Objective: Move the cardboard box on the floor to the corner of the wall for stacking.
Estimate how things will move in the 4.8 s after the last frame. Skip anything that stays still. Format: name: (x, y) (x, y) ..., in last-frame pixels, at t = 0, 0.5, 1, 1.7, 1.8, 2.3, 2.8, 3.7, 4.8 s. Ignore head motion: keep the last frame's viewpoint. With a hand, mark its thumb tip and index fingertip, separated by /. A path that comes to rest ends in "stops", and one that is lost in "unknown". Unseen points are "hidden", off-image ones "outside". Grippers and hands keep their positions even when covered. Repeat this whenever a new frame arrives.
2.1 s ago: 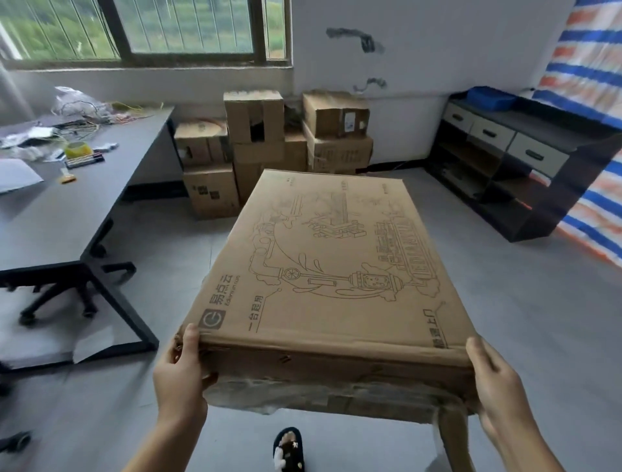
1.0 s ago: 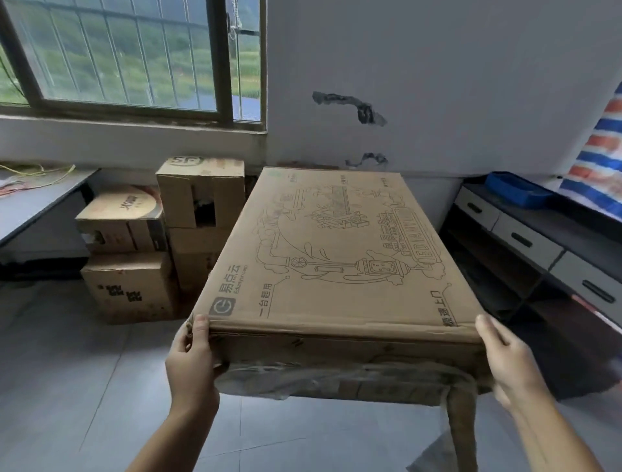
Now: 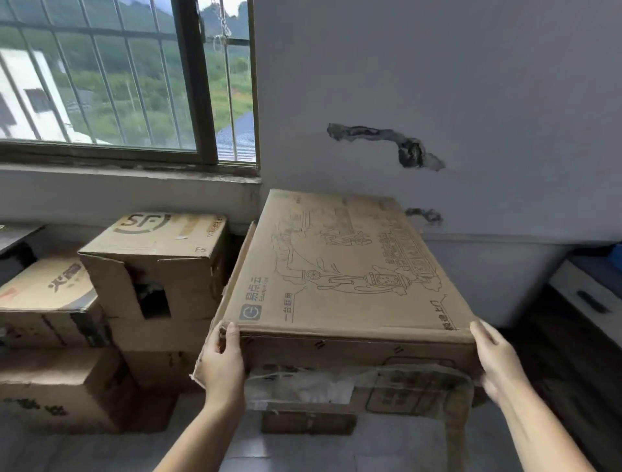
wide cardboard box with cartoon print and loose tape: (340, 297) (341, 235) (340, 234) (321, 267) (321, 267) hidden hidden hidden hidden
left hand: (230, 311)/(239, 319) (256, 261)/(252, 263) (257, 264)/(246, 263) (278, 446)/(284, 408) outside/(291, 435) outside unknown
right hand: (470, 320)/(467, 316) (427, 256)/(424, 259) (427, 263)/(439, 260) outside outside unknown

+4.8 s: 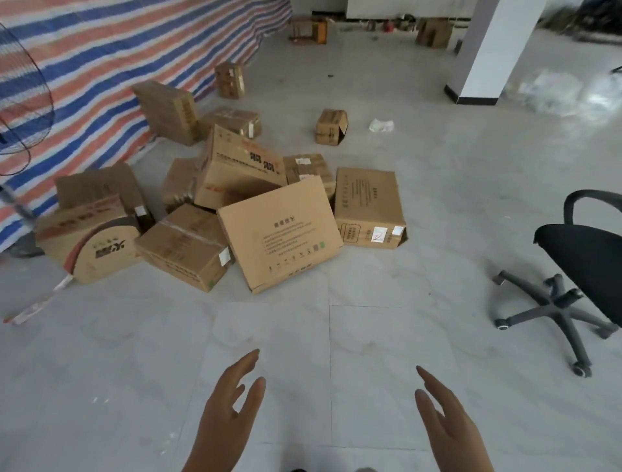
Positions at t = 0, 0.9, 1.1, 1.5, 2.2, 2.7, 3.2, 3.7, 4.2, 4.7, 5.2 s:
tall narrow cardboard box with taped top: (281, 234) (281, 234) (281, 234) (281, 234) (272, 227) (267, 233) (271, 232) (271, 246) (233, 323) outside outside
left hand: (271, 376)/(265, 347) (336, 167)/(335, 155) (332, 147)/(330, 138) (324, 129)/(319, 122) (316, 176)/(305, 184) (317, 187)/(309, 195) (315, 196)/(310, 197) (353, 188)/(345, 196) (350, 218)/(343, 221) (262, 351)/(255, 382) unknown
right hand: (412, 391)/(419, 369) (403, 158)/(401, 146) (391, 139)/(387, 126) (358, 120)/(354, 123) (300, 177)/(299, 181) (303, 181)/(306, 181) (297, 169)/(294, 174) (316, 152)/(307, 156) (285, 180)/(278, 191) (149, 292)/(137, 311) outside

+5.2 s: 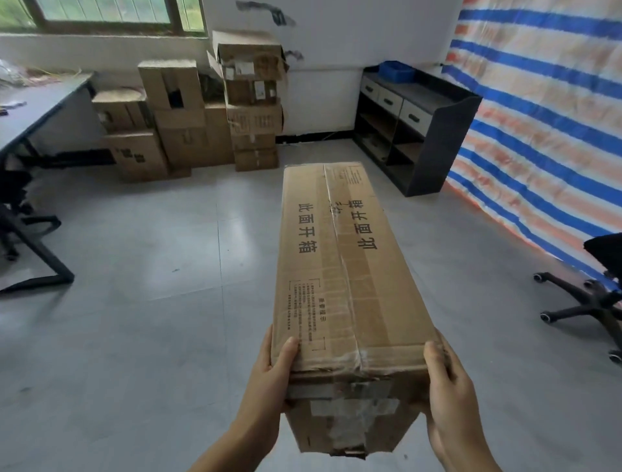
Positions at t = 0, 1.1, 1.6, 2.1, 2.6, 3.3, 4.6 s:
tall narrow cardboard box with taped top: (348, 297) (344, 113) (335, 90) (326, 77) (307, 82) (297, 111) (291, 110)
left hand: (291, 336)/(290, 315) (326, 113)/(323, 111) (323, 88)/(320, 87) (315, 77)/(313, 77) (298, 88)/(295, 91) (293, 126)/(287, 126) (295, 104)/(288, 107)
right hand: (432, 346)/(426, 328) (375, 113)/(375, 117) (359, 88)/(361, 91) (346, 72)/(347, 75) (323, 85)/(324, 86) (312, 125)/(313, 124) (308, 96)/(308, 94)

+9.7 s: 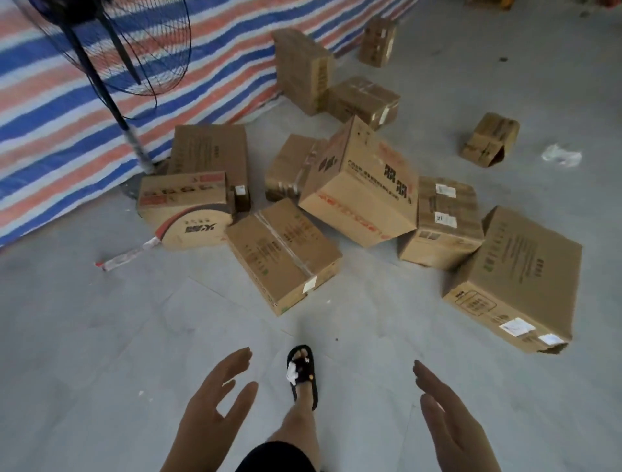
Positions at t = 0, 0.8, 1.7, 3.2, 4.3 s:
flat cardboard box with center tape and white label: (284, 253) (284, 253) (281, 244) (245, 307) hidden
left hand: (260, 385)/(253, 351) (283, 224)/(279, 213) (267, 282)/(267, 287) (346, 392)/(335, 381) unknown
right hand: (434, 405)/(420, 363) (355, 189)/(349, 193) (324, 233)/(326, 235) (255, 187)/(246, 195) unknown

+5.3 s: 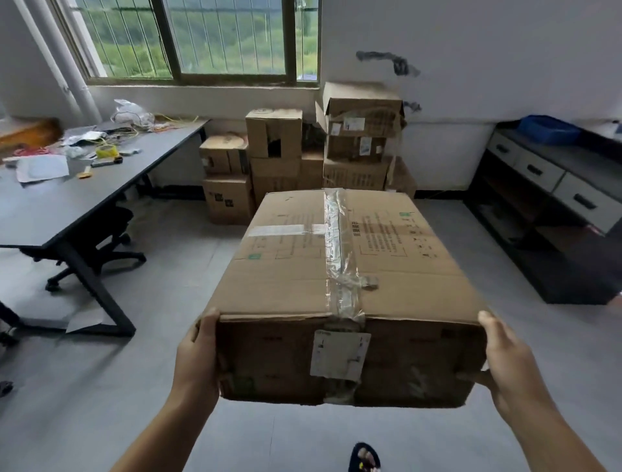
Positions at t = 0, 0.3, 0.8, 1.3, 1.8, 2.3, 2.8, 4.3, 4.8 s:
flat cardboard box with center tape and white label: (342, 292) (366, 194) (365, 99) (359, 61) (367, 68) (365, 66) (365, 63) hidden hidden
left hand: (218, 304)/(232, 306) (285, 203)/(295, 203) (309, 110)/(314, 111) (316, 63)/(320, 66) (335, 63)/(337, 65) (334, 58)/(333, 63) (334, 65)/(332, 66) (349, 159)/(363, 157) (333, 209)/(348, 208)
right hand: (487, 312)/(475, 304) (458, 201)/(455, 201) (425, 98)/(425, 102) (409, 54)/(407, 59) (405, 66)/(402, 69) (400, 61)/(399, 67) (399, 64)/(400, 68) (348, 176)/(357, 167) (294, 222)/(302, 223)

